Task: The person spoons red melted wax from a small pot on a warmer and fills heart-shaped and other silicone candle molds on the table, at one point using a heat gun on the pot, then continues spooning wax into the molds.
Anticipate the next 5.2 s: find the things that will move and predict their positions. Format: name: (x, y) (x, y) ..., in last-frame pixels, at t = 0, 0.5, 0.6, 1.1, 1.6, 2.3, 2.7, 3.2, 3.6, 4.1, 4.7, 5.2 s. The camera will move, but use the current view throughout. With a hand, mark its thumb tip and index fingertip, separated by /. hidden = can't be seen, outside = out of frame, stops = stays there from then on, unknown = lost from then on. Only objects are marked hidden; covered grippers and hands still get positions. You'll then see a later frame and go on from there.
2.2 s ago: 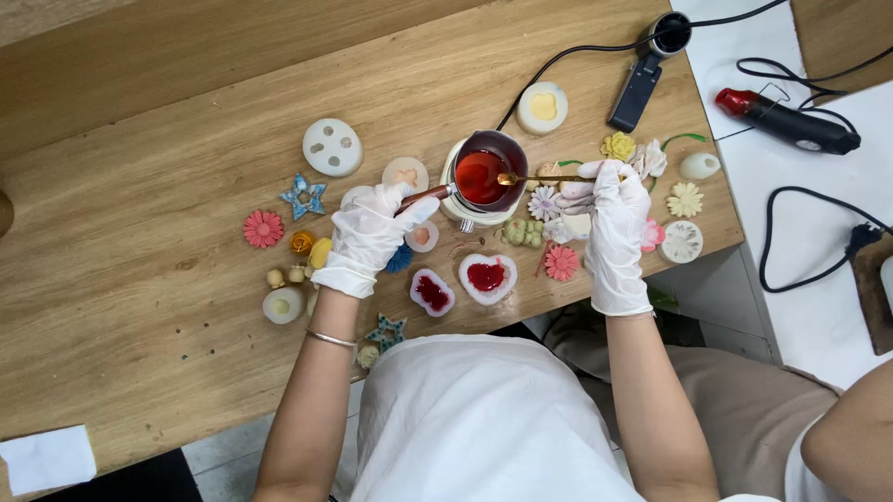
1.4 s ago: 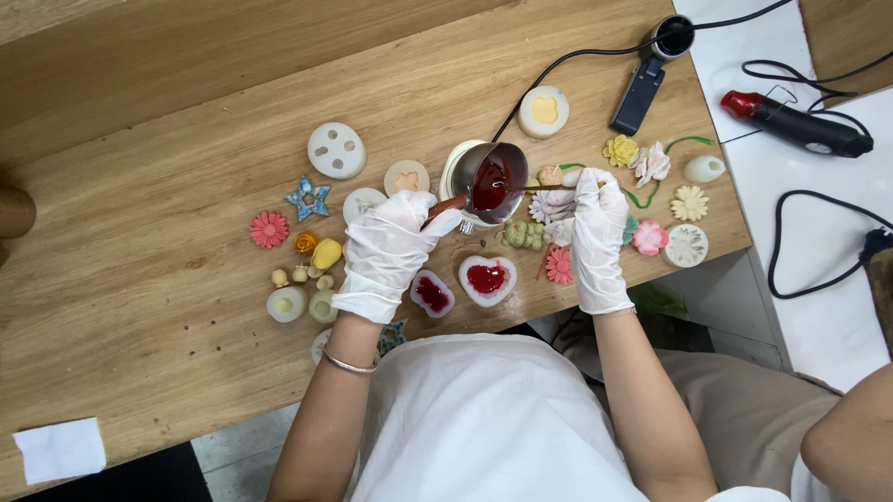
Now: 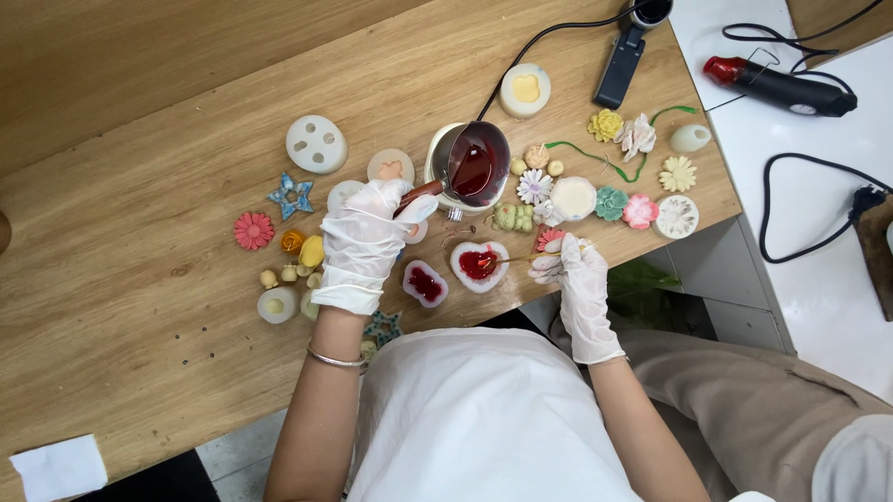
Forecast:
long gold spoon: (525, 258) (528, 266) (531, 258) (531, 145) (524, 147) (525, 173) (518, 192) (508, 205) (507, 179) (511, 181) (521, 180) (521, 183)
left hand: (433, 200)/(411, 201) (433, 203)/(410, 204) (434, 203)/(411, 206) (449, 184)/(426, 184) (461, 179)/(434, 182) (461, 177)/(433, 179) (446, 197)/(433, 187) (435, 214)/(421, 204) (435, 212)/(423, 206) (434, 211)/(423, 203) (430, 215)/(425, 208) (439, 217)/(425, 201)
right hand: (571, 237)/(552, 250) (571, 238)/(560, 251) (583, 236)/(567, 247) (585, 137)/(572, 146) (557, 146)/(550, 151) (562, 170)/(551, 177) (555, 185)/(544, 190) (541, 198)/(527, 205) (537, 187)/(529, 187) (539, 179)/(534, 182) (564, 160)/(550, 173) (569, 162)/(552, 175)

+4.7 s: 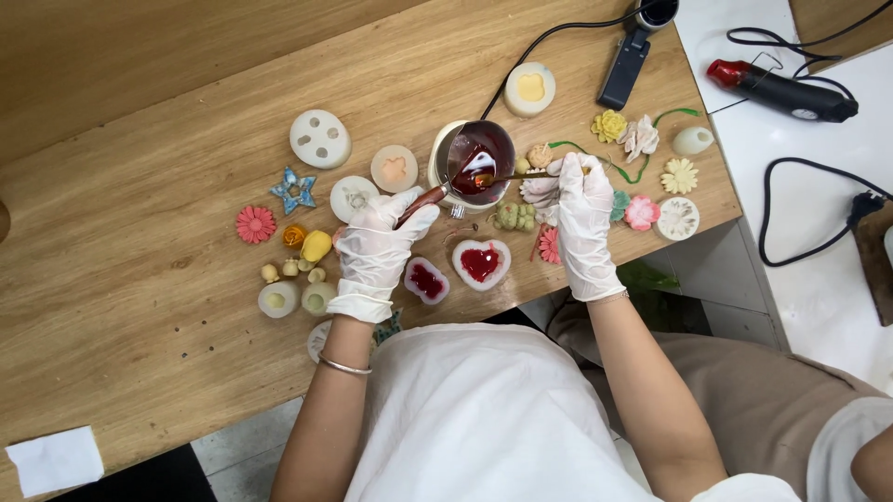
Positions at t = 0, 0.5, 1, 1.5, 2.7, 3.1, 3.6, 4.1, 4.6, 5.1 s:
long gold spoon: (527, 176) (526, 180) (534, 185) (530, 259) (527, 170) (525, 173) (537, 222) (519, 260) (519, 276) (546, 232)
right hand: (571, 157)/(557, 169) (576, 159)/(558, 172) (601, 167)/(578, 177) (571, 243)/(552, 254) (576, 148)/(554, 161) (582, 153)/(558, 164) (598, 204)/(571, 208) (550, 248)/(534, 255) (539, 272)/(528, 276) (615, 228)/(585, 235)

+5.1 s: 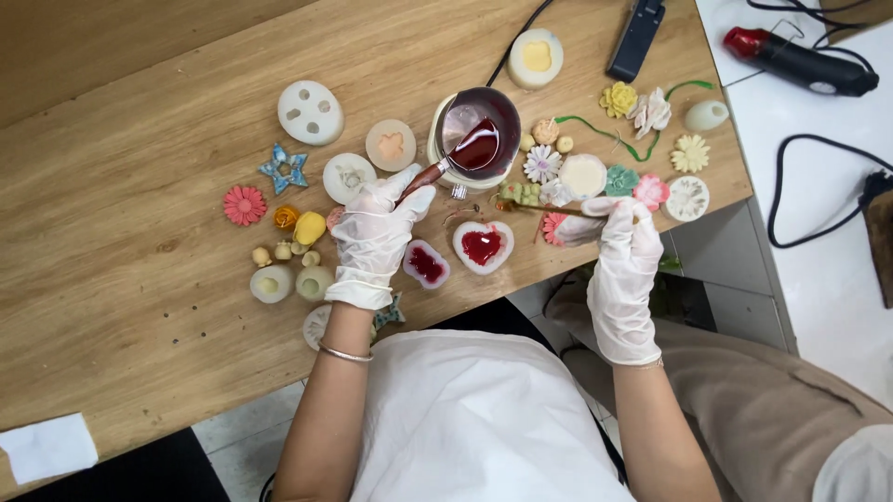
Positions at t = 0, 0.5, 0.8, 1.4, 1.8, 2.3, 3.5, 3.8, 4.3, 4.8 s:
small metal pot with wooden handle: (477, 134) (492, 128) (490, 131) (484, 126) (482, 120) (482, 129) (474, 113) stops
long gold spoon: (550, 209) (535, 136) (528, 139) (535, 213) (526, 242) (544, 240) (498, 135) stops
left hand: (431, 191)/(424, 172) (451, 185)/(430, 162) (453, 191)/(435, 170) (443, 187)/(431, 172) (444, 185)/(434, 182) (443, 200)/(431, 195) (398, 302)/(389, 280) (431, 258)/(426, 252) (452, 216)/(440, 227) (444, 217)/(438, 222)
right hand: (624, 205)/(592, 212) (580, 107)/(556, 123) (589, 104)/(563, 122) (592, 181)/(572, 193) (567, 229)/(547, 236) (612, 225)/(582, 235) (576, 224)/(567, 222) (522, 199)/(517, 188) (499, 201)/(469, 201) (524, 199)/(508, 196)

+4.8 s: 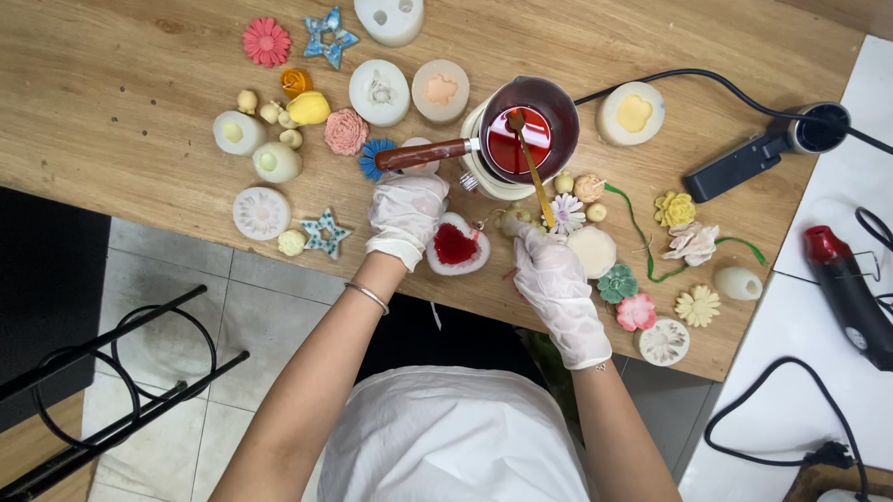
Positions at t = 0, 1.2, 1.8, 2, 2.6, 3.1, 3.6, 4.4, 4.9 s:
left hand: (441, 199)/(432, 199) (445, 228)/(454, 219) (452, 250)/(444, 212) (459, 278)/(441, 218) (457, 276)/(444, 218) (456, 279)/(445, 220) (455, 279)/(444, 221) (457, 281)/(445, 218) (461, 289)/(447, 209)
right hand: (520, 241)/(508, 226) (479, 255)/(480, 235) (484, 242)/(485, 231) (466, 242)/(472, 231) (477, 232)/(475, 232) (461, 239)/(466, 230) (465, 224)/(469, 224) (475, 220)/(475, 222) (478, 232)/(478, 212)

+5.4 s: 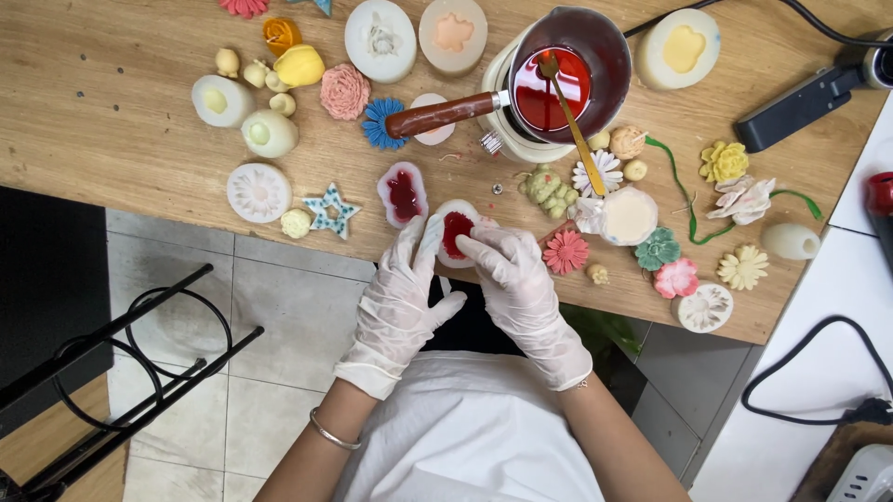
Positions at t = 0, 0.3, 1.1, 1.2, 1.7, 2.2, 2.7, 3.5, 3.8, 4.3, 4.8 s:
left hand: (461, 299)/(433, 219) (454, 289)/(431, 225) (430, 288)/(413, 241) (429, 287)/(415, 240) (427, 289)/(413, 244) (420, 289)/(407, 247) (416, 290)/(405, 249) stops
right hand: (475, 258)/(460, 238) (502, 218)/(505, 199) (497, 253)/(490, 237) (510, 222)/(506, 205) (530, 226)/(538, 211) (497, 198)/(502, 192) (495, 190)/(503, 187) (482, 252)/(482, 232) (506, 204)/(513, 182) (501, 198)/(509, 189) (504, 205)/(510, 193)

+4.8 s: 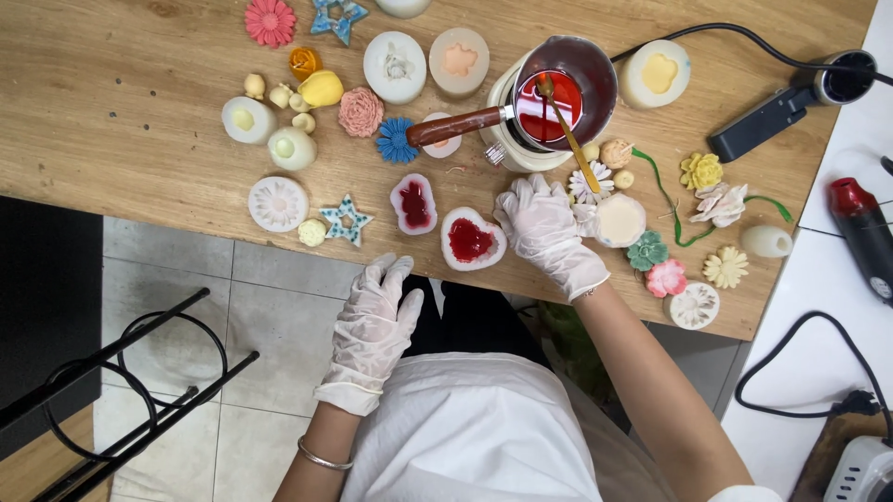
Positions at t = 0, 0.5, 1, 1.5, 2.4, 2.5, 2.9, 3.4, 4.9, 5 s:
left hand: (417, 295)/(405, 261) (410, 298)/(398, 267) (408, 296)/(397, 264) (408, 292)/(396, 260) (403, 293)/(388, 264) (401, 293)/(385, 265) (406, 292)/(392, 262) (405, 292)/(390, 262) (400, 290)/(384, 260) (400, 289)/(384, 258)
right hand: (501, 215)/(506, 204) (500, 249)/(513, 245) (509, 191)/(504, 168) (520, 210)/(512, 175) (527, 218)/(513, 170) (522, 221)/(515, 170) (513, 217)/(506, 162) (525, 204)/(503, 161) (512, 204)/(494, 157) (503, 202)/(486, 153)

